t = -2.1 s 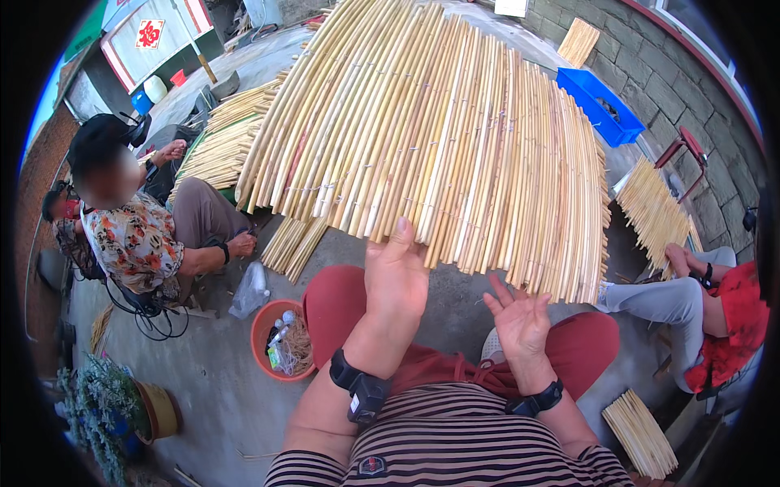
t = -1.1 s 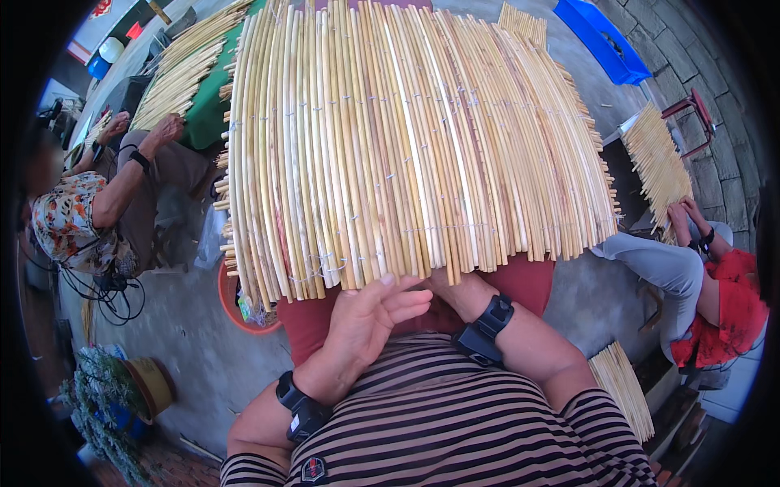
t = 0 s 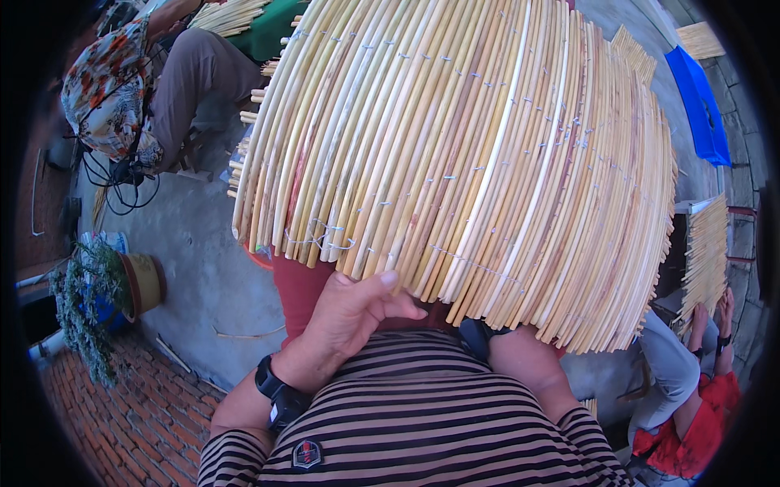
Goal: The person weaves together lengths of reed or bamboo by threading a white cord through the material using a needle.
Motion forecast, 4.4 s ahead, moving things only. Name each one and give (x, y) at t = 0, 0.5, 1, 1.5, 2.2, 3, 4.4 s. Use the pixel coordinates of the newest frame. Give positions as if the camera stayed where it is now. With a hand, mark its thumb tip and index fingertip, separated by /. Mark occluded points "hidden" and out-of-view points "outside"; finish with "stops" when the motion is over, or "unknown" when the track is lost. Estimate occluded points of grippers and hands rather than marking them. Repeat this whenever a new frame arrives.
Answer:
woven reed mat: (469, 152) (462, 145) (460, 136) (466, 136) (499, 137) (579, 180) (545, 171)
left hand: (390, 270)/(404, 254) (393, 261)/(407, 243) (394, 260)/(404, 237) (394, 259)/(407, 239) (377, 298)/(410, 278) (464, 245)/(479, 212) (448, 301)/(482, 291)
right hand: (519, 320)/(519, 301) (559, 326)/(561, 305) (560, 323)/(563, 302) (561, 324)/(565, 302) (448, 249)/(456, 222) (529, 367)/(564, 343) (602, 322)/(623, 304)

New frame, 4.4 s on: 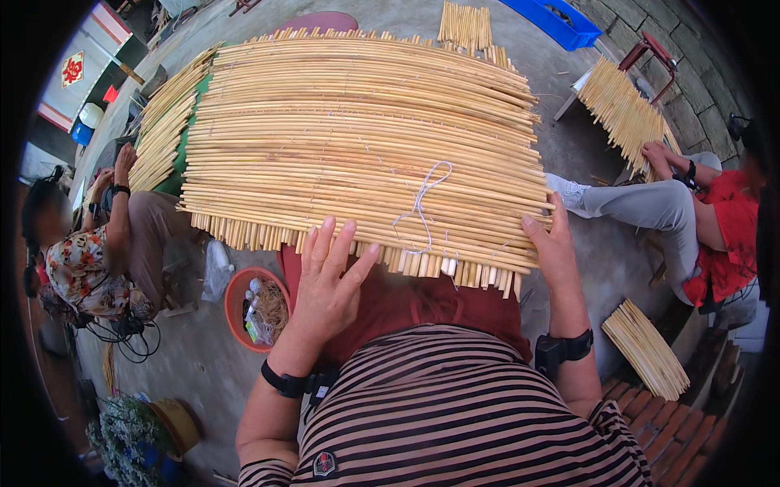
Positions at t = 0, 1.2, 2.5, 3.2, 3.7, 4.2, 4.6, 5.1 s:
woven reed mat: (363, 146) (334, 161) (348, 163) (334, 158) (325, 151) (339, 156) (350, 160) (363, 161)
white cord: (423, 201) hidden (437, 195) (436, 193) (443, 192) (430, 211) (438, 267) (534, 226)
metal needle: hidden hidden hidden hidden hidden (381, 37) (486, 221) (500, 211)
left hand: (357, 270)/(368, 246) (404, 256)/(414, 263) (436, 261)/(436, 265) (413, 228)/(422, 241) (411, 227)/(416, 236) (404, 229)/(409, 236) (384, 234)/(412, 256) (394, 232)/(400, 236)
right hand: (523, 216)/(542, 192) (416, 219)/(427, 218) (452, 232)/(447, 227) (440, 232)/(440, 228) (425, 236)/(433, 234) (396, 67)/(404, 76) (499, 206)/(492, 204) (721, 214)/(716, 209)

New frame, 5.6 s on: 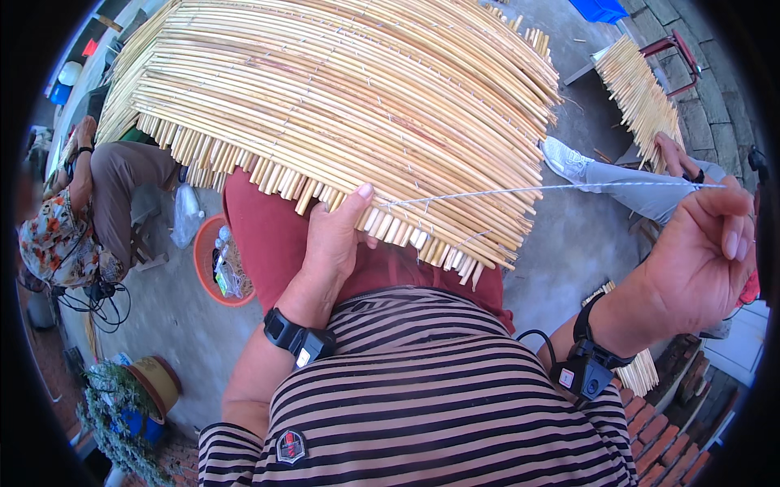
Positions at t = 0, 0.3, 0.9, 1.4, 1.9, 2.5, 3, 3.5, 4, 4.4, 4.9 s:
woven reed mat: (347, 103) (347, 96) (341, 83) (333, 77) (327, 82) (328, 84) (325, 88) (325, 89) outside hidden hidden
white cord: (548, 187) (473, 168) (464, 163) (468, 153) (466, 152) (468, 152) (463, 151) (468, 161) (518, 47) outside hidden
metal needle: (524, 163) (536, 157) (429, 186) (424, 173) (422, 171) (424, 170) (419, 173) hidden hidden hidden hidden
left hand: (366, 187)/(370, 188) (313, 204)/(351, 195) (349, 213)/(353, 206) (362, 219)/(365, 211) (366, 220)/(368, 216) (369, 222)/(369, 219) (370, 224)/(367, 221) (341, 223)/(353, 191) (294, 70)/(333, 11) unknown
right hand: (753, 228)/(749, 232) (540, 179)/(531, 168) (440, 196)/(434, 187) (439, 176)/(429, 171) (439, 174)/(427, 170) (440, 175)/(430, 167) (434, 175)/(422, 169) (546, 167)/(540, 171) (692, 229)/(690, 217) (748, 218)/(746, 196) unknown

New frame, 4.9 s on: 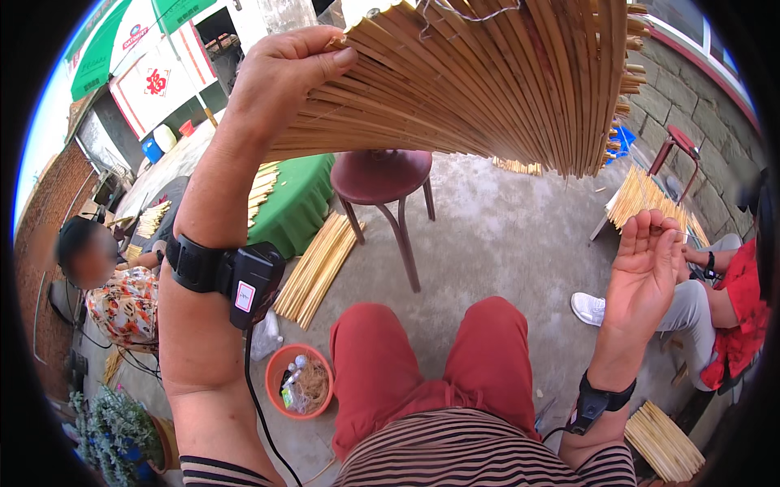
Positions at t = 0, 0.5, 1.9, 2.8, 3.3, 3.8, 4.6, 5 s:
woven reed mat: (475, 85) (435, 261) (315, 96) (455, 245) (415, 265) (405, 268) (401, 268) (398, 275)
white cord: (469, 15) (550, 307) (404, 399) (442, 343) (363, 395) (394, 398) (388, 361) (432, 380)
metal needle: hidden hidden (612, 466) hidden hidden hidden hidden (463, 311)
left hand: (350, 57)/(353, 43) (435, 342)/(452, 319) (228, 364)/(226, 335) (397, 319)/(395, 307) (359, 339)/(361, 309) (380, 361)/(398, 366) (343, 343)/(362, 362) (395, 394)/(385, 393)
right hand: (674, 237)/(670, 224) (691, 301)/(686, 298) (583, 478)/(576, 476) (483, 391)/(478, 392) outside (410, 449)/(410, 445) (420, 331)/(424, 332) (463, 323)/(456, 333)

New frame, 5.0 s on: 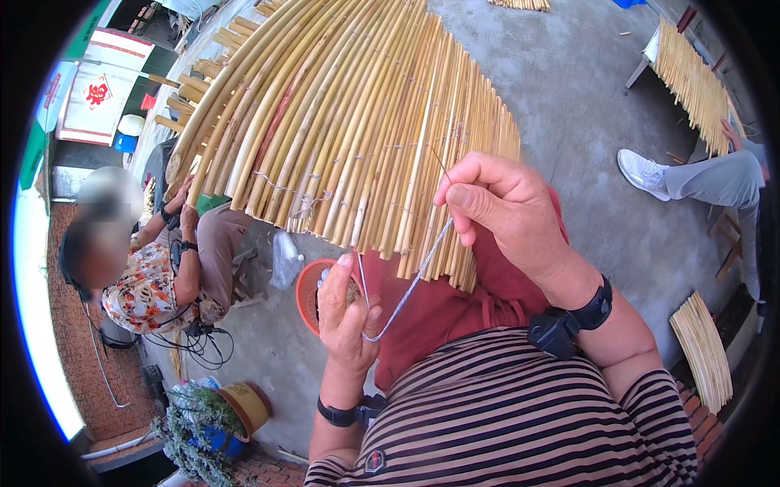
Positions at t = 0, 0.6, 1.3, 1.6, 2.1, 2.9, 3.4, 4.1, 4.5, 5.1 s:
woven reed mat: (360, 134) (378, 125) outside hidden (386, 123) (381, 146) (370, 164) (367, 176) (363, 173) (364, 169)
white cord: (408, 292) (428, 278) (384, 189) hidden (480, 320) (468, 261) (489, 221) (470, 239) stops
metal needle: (441, 167) (463, 234) (614, 248) hidden (508, 380) (572, 194) (530, 212) hidden hidden hidden
left hand: (379, 305)/(372, 299) (412, 241)/(385, 213) (159, 324)/(125, 187) unknown
right hand: (443, 187)/(438, 204) (469, 248)/(462, 261) (590, 301)/(571, 301) unknown

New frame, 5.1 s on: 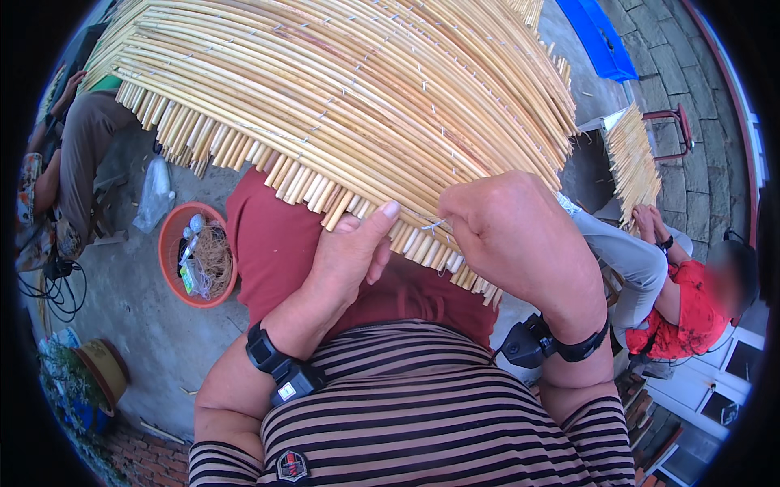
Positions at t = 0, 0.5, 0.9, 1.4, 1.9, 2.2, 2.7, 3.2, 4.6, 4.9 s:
woven reed mat: (353, 103) (345, 101) (338, 102) (348, 98) (347, 99) (343, 99) (378, 94) (632, 83) (395, 88) (383, 80)
white cord: (433, 225) (427, 226) (466, 222) (511, 218) (504, 220) (504, 222) (441, 214) (441, 214) hidden hidden
left hand: (392, 202)/(389, 236) (404, 245)/(398, 234) (409, 242)/(393, 237) (403, 242)/(395, 229) (407, 237)/(397, 230) (407, 236)/(399, 227) (366, 223)/(363, 229) (536, 245)/(539, 191) (396, 178)/(406, 113) (399, 158)/(396, 94)
right hand: (460, 216)/(469, 220) (447, 217)/(448, 215) (432, 233)/(437, 227) (403, 244)/(418, 226) (397, 240)/(414, 217) (397, 234)/(411, 208) (430, 277)/(471, 211) (590, 256)/(613, 210) (415, 260)/(405, 220) (442, 210)/(437, 182)

